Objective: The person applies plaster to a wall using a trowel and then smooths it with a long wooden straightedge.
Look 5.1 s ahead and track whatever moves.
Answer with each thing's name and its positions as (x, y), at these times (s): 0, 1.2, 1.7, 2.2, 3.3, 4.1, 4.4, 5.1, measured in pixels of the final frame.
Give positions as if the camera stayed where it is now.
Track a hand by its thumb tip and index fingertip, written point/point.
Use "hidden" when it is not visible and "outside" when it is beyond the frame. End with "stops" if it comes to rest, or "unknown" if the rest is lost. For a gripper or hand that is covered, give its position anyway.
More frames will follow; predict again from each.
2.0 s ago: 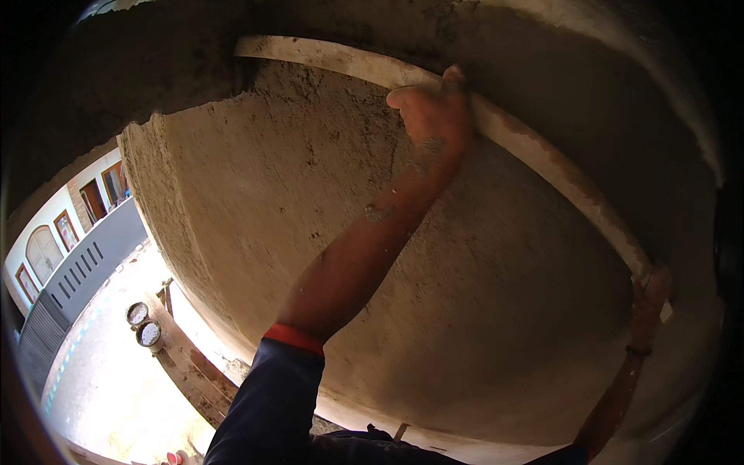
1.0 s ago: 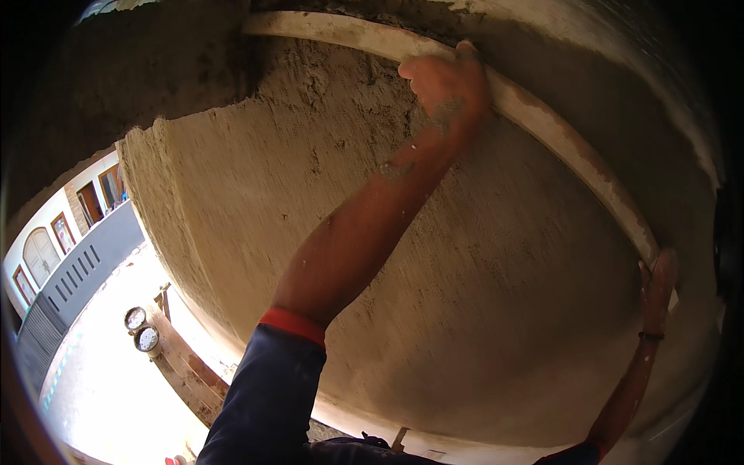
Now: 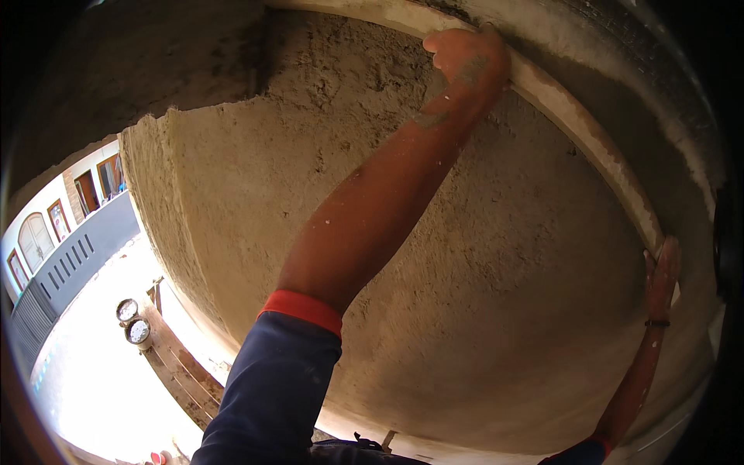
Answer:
long wooden straightedge: (523, 74) (466, 215) (511, 98) (488, 178) (415, 326) (281, 385) (227, 413) (194, 427)
left hand: (488, 28)/(452, 46) (447, 177)/(415, 190) (475, 49)/(439, 64) (460, 133)/(427, 152) (383, 308)/(375, 303) (248, 390)/(255, 383) (214, 432)/(219, 424) (191, 439)/(194, 432)
right hand: (652, 256)/(669, 239) (598, 332)/(611, 311) (623, 281)/(642, 263) (612, 313)/(628, 295) (556, 368)/(560, 356) (455, 359)/(422, 334) (281, 355)/(250, 350) (191, 396)/(177, 392)

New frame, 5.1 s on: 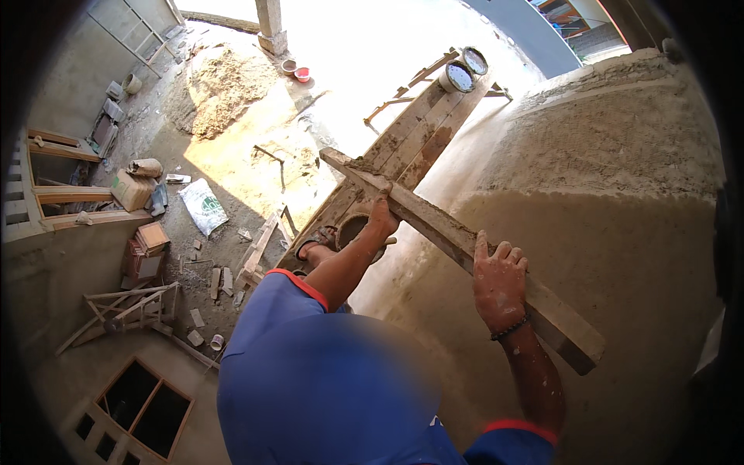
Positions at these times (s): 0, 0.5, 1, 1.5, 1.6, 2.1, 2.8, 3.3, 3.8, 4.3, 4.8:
long wooden straightedge: (421, 216) (390, 233) (367, 223) (278, 177) (275, 174) (274, 177) (294, 184) (283, 179) (266, 173) (262, 155) (276, 122)
metal trowel with wooden handle: (384, 242) (384, 242) (384, 242) (384, 242) (384, 242) (368, 241) (387, 223) (333, 169) (299, 151) (332, 119) (347, 81)
left hand: (389, 185)/(396, 186) (390, 218)/(380, 216) (373, 218)/(369, 216) (288, 156)/(298, 170) (282, 158)/(291, 173) (276, 161)/(287, 177) (296, 163)/(309, 174) (284, 166)/(295, 172) (243, 170)/(271, 196) (244, 148)/(275, 163) (276, 114)/(289, 117)
right hand: (486, 265)/(487, 239) (452, 343)/(459, 296) (369, 266)/(389, 230) (402, 263)/(401, 254) (395, 261)/(399, 249) (376, 249)/(376, 252) (405, 263)/(406, 235) (355, 200)/(356, 185) (317, 172)/(319, 164) (333, 141)/(336, 125) (330, 149)/(338, 103)

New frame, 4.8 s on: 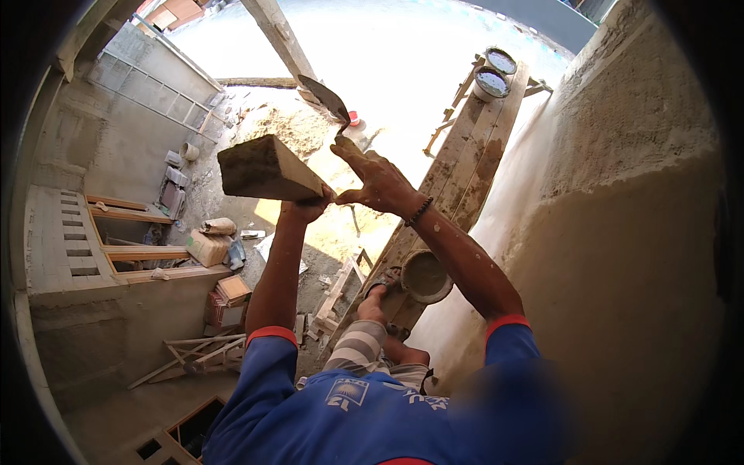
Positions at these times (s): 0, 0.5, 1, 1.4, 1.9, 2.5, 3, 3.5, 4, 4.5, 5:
long wooden straightedge: (296, 180) (259, 173) (239, 150) (241, 144) (212, 179) (202, 264) (270, 171) (670, 210) (657, 214) (653, 180) (658, 179)
metal trowel with wooden handle: (342, 126) (254, 97) (293, 59) (291, 198) (349, 168) (311, 195) (431, 256) (456, 382) (399, 427) (390, 425) (399, 438)
left hand: (295, 173)/(308, 173) (282, 194)/(280, 189) (289, 152)/(273, 139) (248, 146)/(229, 130) (56, 208)/(63, 193) unknown
right hand: (341, 199)/(338, 151) (294, 180)/(284, 152) (311, 131)/(318, 74) (306, 271)/(307, 211) (349, 193)/(348, 177) (316, 225)/(312, 205) (419, 275)/(430, 259) (427, 393)/(436, 391) (378, 420)/(383, 420) (358, 429)/(364, 429) (377, 436)/(381, 440)

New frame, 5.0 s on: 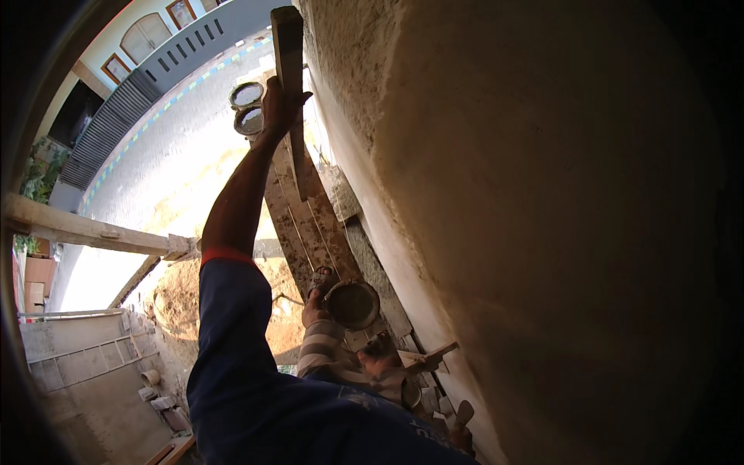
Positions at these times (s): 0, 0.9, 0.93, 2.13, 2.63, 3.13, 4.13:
long wooden straightedge: (293, 122) (358, 89) (355, 88) (367, 153) (367, 153) (367, 153) hidden
metal trowel with wooden handle: (462, 421) (396, 419) (398, 417) (430, 429) (456, 405) (400, 363) (361, 297)
left hand: (309, 95)/(281, 85) (362, 62)/(343, 53) (363, 63)/(343, 54) (290, 305)/(280, 297) (283, 326)/(271, 319) (343, 354)/(336, 346) (356, 351)/(353, 350)
right hand: (449, 432)/(455, 431) (389, 418)/(386, 419) (386, 419)/(383, 420) (423, 435)/(419, 441) (447, 418)/(452, 410) (403, 380)/(407, 371) (366, 307)/(370, 307)

